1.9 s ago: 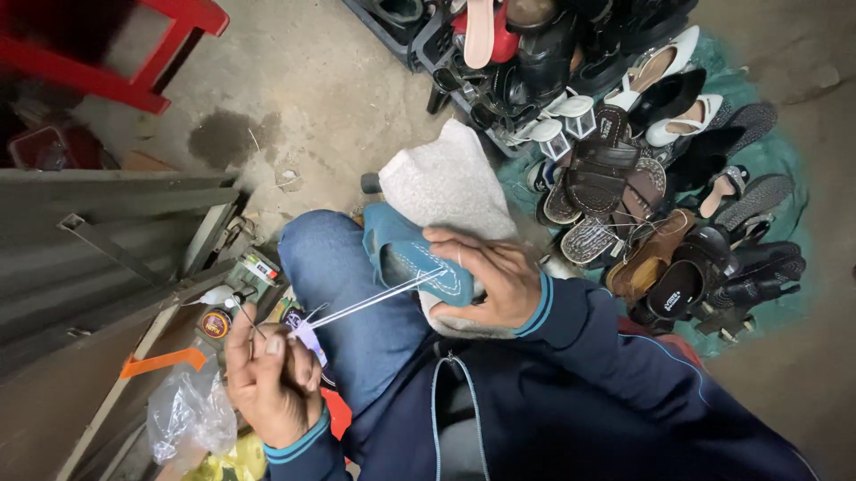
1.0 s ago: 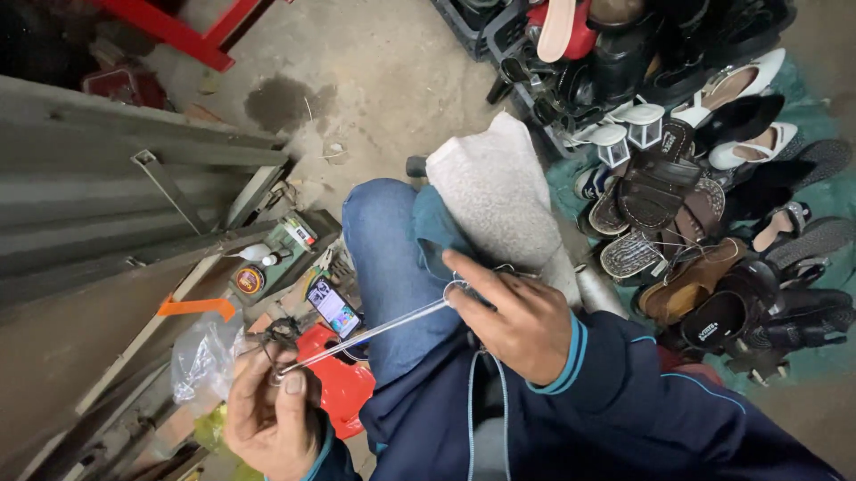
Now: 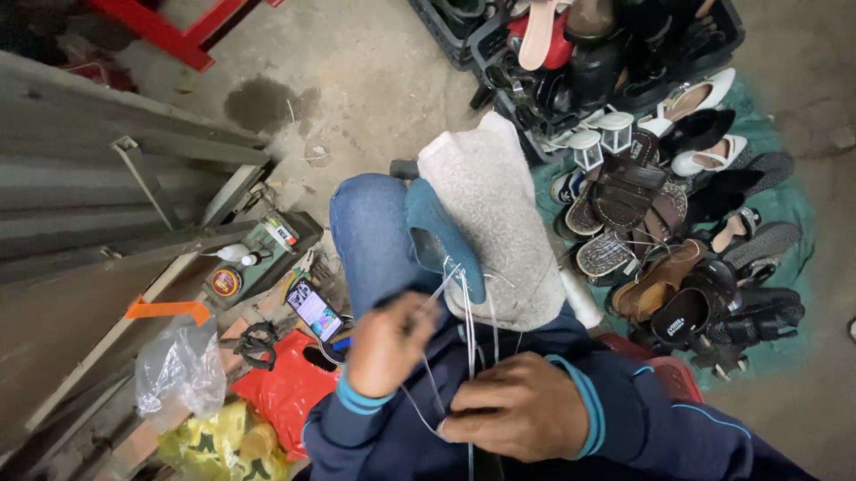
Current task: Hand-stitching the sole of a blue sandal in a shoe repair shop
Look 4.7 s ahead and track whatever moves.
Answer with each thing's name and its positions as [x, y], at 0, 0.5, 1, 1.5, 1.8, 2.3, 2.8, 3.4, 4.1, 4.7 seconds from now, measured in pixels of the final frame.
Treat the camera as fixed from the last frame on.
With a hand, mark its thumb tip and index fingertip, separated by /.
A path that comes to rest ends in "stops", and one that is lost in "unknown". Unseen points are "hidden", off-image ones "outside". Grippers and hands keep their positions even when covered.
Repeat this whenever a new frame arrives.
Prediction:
blue sandal: [443, 240] [443, 240] [443, 240] [449, 235] [452, 236] [461, 234] [461, 229] [465, 229] [464, 230] [451, 244]
stitching awl with wooden handle: [423, 311] [420, 311] [417, 310] [414, 309] [393, 295] [357, 271] [448, 262] [466, 261] [143, 359] [286, 325]
white stitching thread: [467, 327] [312, 327] [404, 251] [448, 282] [367, 266] [395, 236] [397, 241] [405, 245] [347, 296] [403, 293]
left hand: [428, 313]/[427, 303] [101, 400]/[93, 393] [268, 317]/[243, 289] [432, 302]/[436, 297] [433, 286]/[449, 317] [380, 266]/[365, 238] [435, 287]/[446, 256] [456, 283]/[474, 258] [166, 339]/[169, 327] [340, 302]/[353, 300]
right hand: [463, 424]/[446, 423] [527, 288]/[534, 266] [585, 217]/[581, 211] [481, 295]/[484, 242] [498, 267]/[481, 223] [518, 236]/[496, 228] [519, 236]/[495, 213] [515, 235]/[493, 211] [512, 246]/[494, 221] [505, 273]/[503, 264]

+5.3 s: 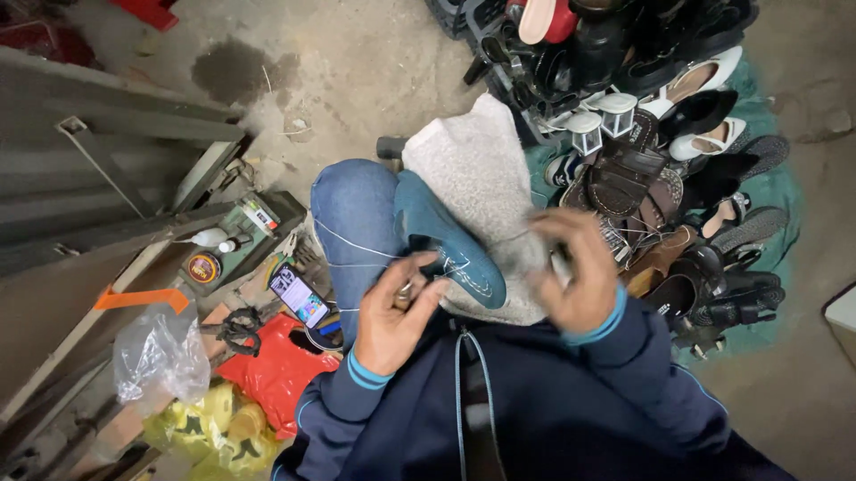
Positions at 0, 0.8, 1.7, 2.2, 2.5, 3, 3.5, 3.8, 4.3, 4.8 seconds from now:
blue sandal: [447, 242] [457, 226] [458, 225] [458, 224] [457, 223] [456, 224] [457, 222] [459, 222] [462, 222] [447, 224]
stitching awl with wooden handle: [405, 294] [423, 290] [463, 262] [465, 260] [419, 288] [405, 304] [452, 269] [456, 266] [428, 281] [250, 332]
white stitching thread: [364, 249] [370, 243] [377, 247] [380, 246] [381, 252] [381, 254] [390, 252] [392, 253] [395, 251] [368, 284]
left hand: [445, 286]/[438, 262] [455, 290]/[446, 298] [448, 291]/[469, 261] [450, 288]/[468, 261] [430, 293]/[431, 258] [419, 306]/[426, 266] [444, 282]/[460, 261] [448, 277]/[465, 254] [433, 285]/[435, 254] [258, 344]/[209, 299]
right hand: [520, 268]/[530, 224] [494, 250]/[492, 224] [502, 234]/[496, 221] [504, 235]/[499, 220] [510, 238]/[505, 208] [517, 250]/[504, 252] [506, 252]/[499, 251] [505, 252]/[497, 239] [507, 245]/[500, 223] [500, 261]/[470, 242]

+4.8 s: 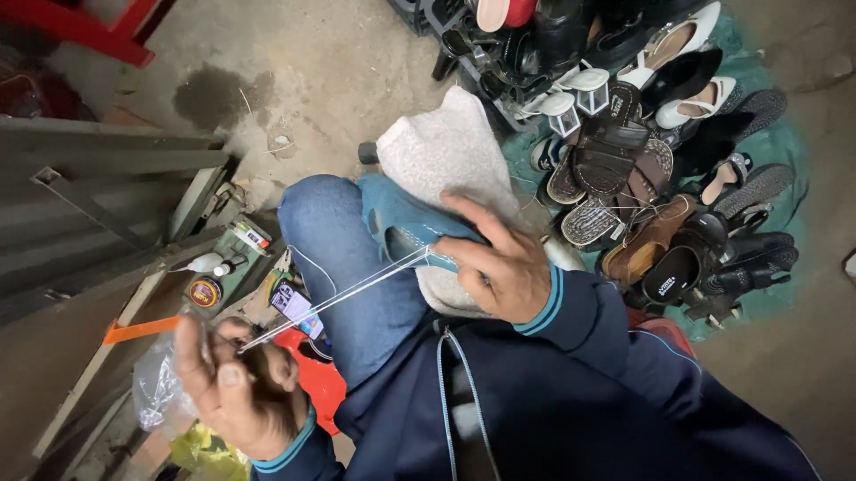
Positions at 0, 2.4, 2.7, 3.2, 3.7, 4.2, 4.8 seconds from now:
blue sandal: [419, 226] [408, 237] [402, 236] [401, 240] [421, 245] [405, 246] [431, 236]
stitching awl with wooden handle: [230, 355] [429, 301] [430, 302] [414, 281] [399, 278] [409, 288] [355, 319]
white stitching thread: [340, 297] hidden [657, 182] [575, 213] [476, 250] [476, 265] [397, 274]
left hand: [238, 366]/[187, 328] [464, 296]/[460, 257] [460, 290]/[463, 274] [451, 278]/[451, 246] [430, 274]/[433, 251] [451, 280]/[444, 252] [362, 310]/[370, 305]

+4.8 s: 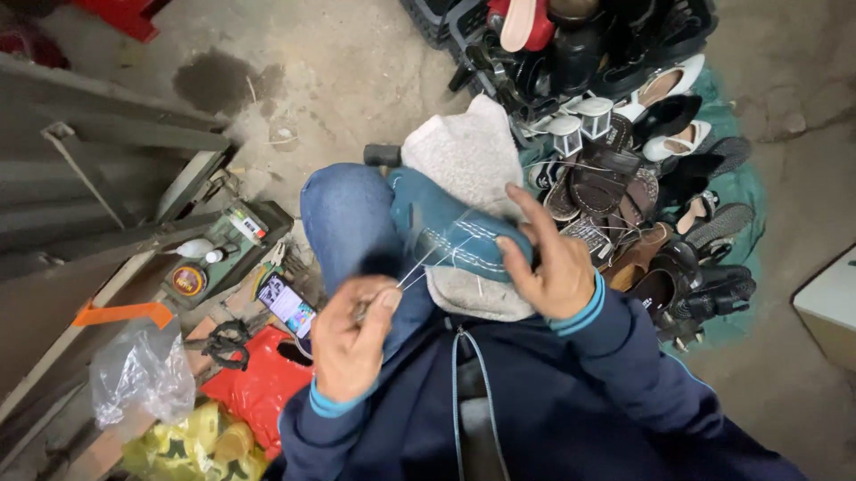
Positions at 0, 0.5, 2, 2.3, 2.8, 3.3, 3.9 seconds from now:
stitching awl with wooden handle: [374, 305] [80, 383] [463, 257] [483, 266] [473, 253] [465, 252] [476, 245]
white stitching thread: [428, 259] [323, 283] [385, 272] stops
left hand: [383, 296]/[389, 292] [105, 357]/[82, 342] [453, 282]/[475, 250] [464, 293]/[491, 262] [455, 285]/[478, 247] [451, 279]/[475, 250] [455, 277]/[479, 245]
right hand: [505, 247]/[514, 195] [523, 231]/[515, 203] [529, 231]/[510, 230] [527, 235]/[518, 239] stops

